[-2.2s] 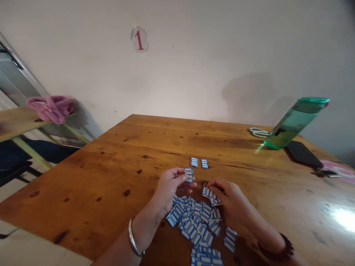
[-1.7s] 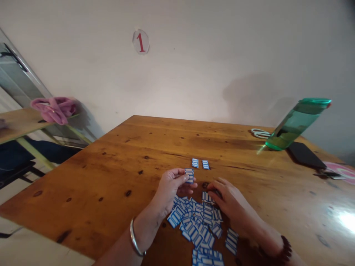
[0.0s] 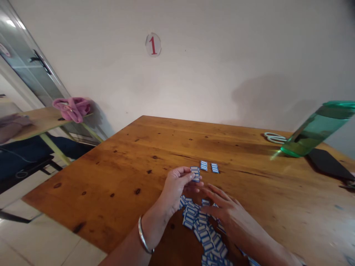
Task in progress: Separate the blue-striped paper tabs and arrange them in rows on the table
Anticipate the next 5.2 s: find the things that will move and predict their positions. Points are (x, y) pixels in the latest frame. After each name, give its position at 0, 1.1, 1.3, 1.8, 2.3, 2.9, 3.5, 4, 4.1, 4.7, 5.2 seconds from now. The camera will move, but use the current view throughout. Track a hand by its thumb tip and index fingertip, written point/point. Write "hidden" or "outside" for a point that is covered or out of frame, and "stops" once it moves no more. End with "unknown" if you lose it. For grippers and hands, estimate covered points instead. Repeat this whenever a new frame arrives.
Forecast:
small stack of blue-striped paper tabs: (195, 174) (199, 177) (204, 182) (211, 188) (213, 192) (200, 177) (200, 177) (198, 175) (196, 174) (190, 168) (180, 161)
pile of blue-striped paper tabs: (205, 231) (207, 227) (216, 230) (216, 230) (216, 230) (211, 229) (208, 229) (206, 228) (207, 229) (210, 229) (212, 232)
blue-striped paper tab: hidden (212, 205) (217, 195) (216, 192) (216, 191) hidden hidden hidden hidden hidden hidden
left hand: (199, 173)/(196, 174) (202, 177)/(200, 177) (207, 182)/(206, 181) (215, 190)/(214, 190) (221, 193)/(221, 194) (203, 177)/(203, 178) (204, 177)/(202, 177) (202, 175)/(200, 175) (200, 173)/(199, 174) (193, 169)/(193, 168) (182, 162)/(177, 161)
right hand: (217, 215)/(200, 211) (210, 208)/(212, 215) (217, 194)/(222, 209) (219, 191)/(224, 200) (217, 190)/(222, 200) (217, 199)/(213, 200) (214, 206)/(208, 205) (211, 208)/(201, 208) (213, 212)/(194, 211) (204, 204)/(195, 204) (186, 200)/(176, 196)

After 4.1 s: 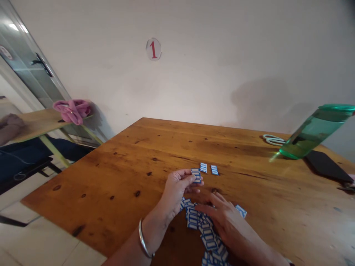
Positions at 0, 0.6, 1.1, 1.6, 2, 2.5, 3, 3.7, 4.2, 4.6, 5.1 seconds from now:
small stack of blue-striped paper tabs: (196, 176) (190, 170) (180, 163) (185, 166) (201, 180) (205, 184) (207, 186) (210, 189) (195, 173) stops
pile of blue-striped paper tabs: (207, 232) (210, 232) (212, 235) (209, 229) (218, 227) (218, 227) (218, 227) (218, 227) (218, 227) (215, 239) (216, 238)
blue-striped paper tab: hidden (182, 205) (181, 204) (199, 198) (217, 192) (218, 187) (212, 188) (211, 188) hidden hidden hidden
left hand: (200, 175)/(199, 176) (193, 171)/(192, 170) (182, 164)/(177, 163) (187, 166)/(184, 165) (204, 180)/(204, 180) (208, 184)/(210, 183) (213, 186)/(213, 187) (220, 191)/(220, 190) (197, 175)/(197, 172) stops
right hand: (213, 215)/(194, 213) (203, 206)/(194, 206) (186, 203)/(176, 198) (197, 202)/(193, 208) (214, 189)/(209, 199) (218, 184)/(221, 197) (216, 187)/(219, 195) (213, 187)/(217, 196) (215, 209)/(212, 214) (212, 217)/(201, 214) (205, 209)/(203, 213)

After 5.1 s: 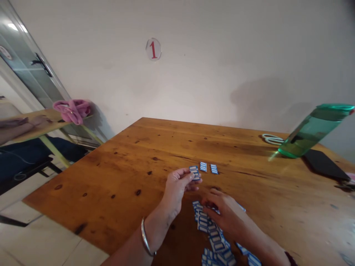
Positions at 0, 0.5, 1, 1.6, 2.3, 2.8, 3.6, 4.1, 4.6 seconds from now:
small stack of blue-striped paper tabs: (195, 173) (195, 173) (195, 174) (194, 173) (195, 173) (199, 177) (207, 184) (210, 185) (212, 188)
pile of blue-striped paper tabs: (215, 235) (216, 237) (217, 238) (218, 231) stops
blue-striped paper tab: hidden hidden hidden (204, 197) (205, 189) (214, 189) (211, 187) hidden hidden
left hand: (197, 174)/(196, 172) (197, 174)/(197, 173) (197, 174)/(197, 172) (196, 173)/(196, 171) (198, 174)/(196, 172) (203, 179)/(202, 177) (215, 188)/(212, 186) (210, 184)/(210, 186) (213, 186)/(210, 188)
right hand: (205, 207)/(203, 211) (198, 204)/(195, 203) (198, 204)/(193, 202) (203, 197)/(201, 192) (208, 186)/(209, 187) (213, 185)/(213, 185) (213, 184)/(215, 188) (213, 184)/(212, 187) (215, 186)/(216, 188)

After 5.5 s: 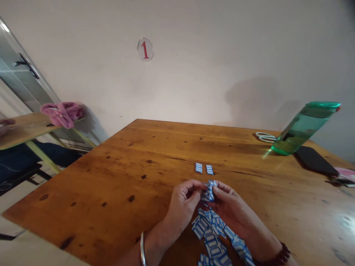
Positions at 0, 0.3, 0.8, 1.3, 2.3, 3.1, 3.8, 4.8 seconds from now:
small stack of blue-striped paper tabs: (208, 191) (207, 190) (204, 190) (207, 192) (204, 189) (203, 197) (202, 198) (204, 192)
left hand: (207, 189)/(209, 189) (210, 190)/(213, 194) (207, 192)/(205, 197) (208, 189)/(212, 197) (205, 186)/(205, 193) (205, 191)/(202, 197) (206, 192)/(203, 198) (207, 193)/(203, 194)
right hand: (212, 188)/(211, 189) (212, 188)/(213, 190) (207, 190)/(207, 192) (211, 190)/(211, 193) (208, 192)/(209, 196) (206, 198)/(207, 203) (206, 198)/(207, 204) (205, 193)/(206, 196)

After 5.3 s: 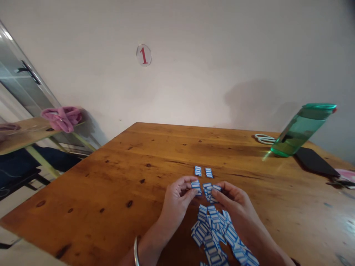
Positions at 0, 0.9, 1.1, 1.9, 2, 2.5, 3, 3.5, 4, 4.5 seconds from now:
small stack of blue-striped paper tabs: (196, 188) (202, 193) (203, 192) (204, 194) (204, 194) (204, 193) (205, 195) (206, 198) (201, 195) (203, 193)
left hand: (200, 189)/(198, 180) (205, 194)/(206, 195) (204, 193)/(204, 194) (204, 192)/(205, 195) (204, 191)/(204, 195) (208, 193)/(209, 195) (208, 194)/(207, 198) (211, 197)/(210, 202) (206, 195)/(203, 195) (205, 196)/(206, 196)
right hand: (211, 189)/(212, 194) (207, 190)/(209, 195) (207, 189)/(208, 194) (208, 191)/(208, 195) (208, 191)/(208, 195) (208, 189)/(208, 194) (204, 194)/(205, 187) (204, 198)/(203, 189) (201, 198)/(201, 194) (206, 191)/(208, 194)

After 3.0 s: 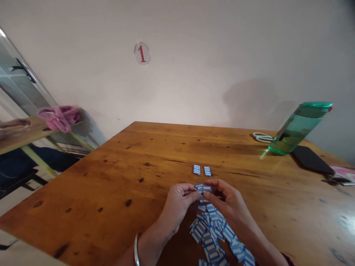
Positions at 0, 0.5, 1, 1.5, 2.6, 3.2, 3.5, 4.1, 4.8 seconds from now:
left hand: (207, 192)/(205, 196) (210, 195)/(208, 200) (204, 194)/(201, 194) (203, 194)/(204, 194) (192, 206)/(193, 185) (197, 215)/(197, 188) (198, 217)/(199, 188) (199, 217)/(199, 188) (198, 204)/(197, 181)
right hand: (203, 192)/(204, 185) (203, 196)/(202, 187) (200, 196)/(199, 192) (205, 189)/(207, 192) (209, 193)/(207, 197) (209, 195)/(206, 198) (209, 194)/(205, 198) (209, 194)/(205, 198) (209, 191)/(206, 194)

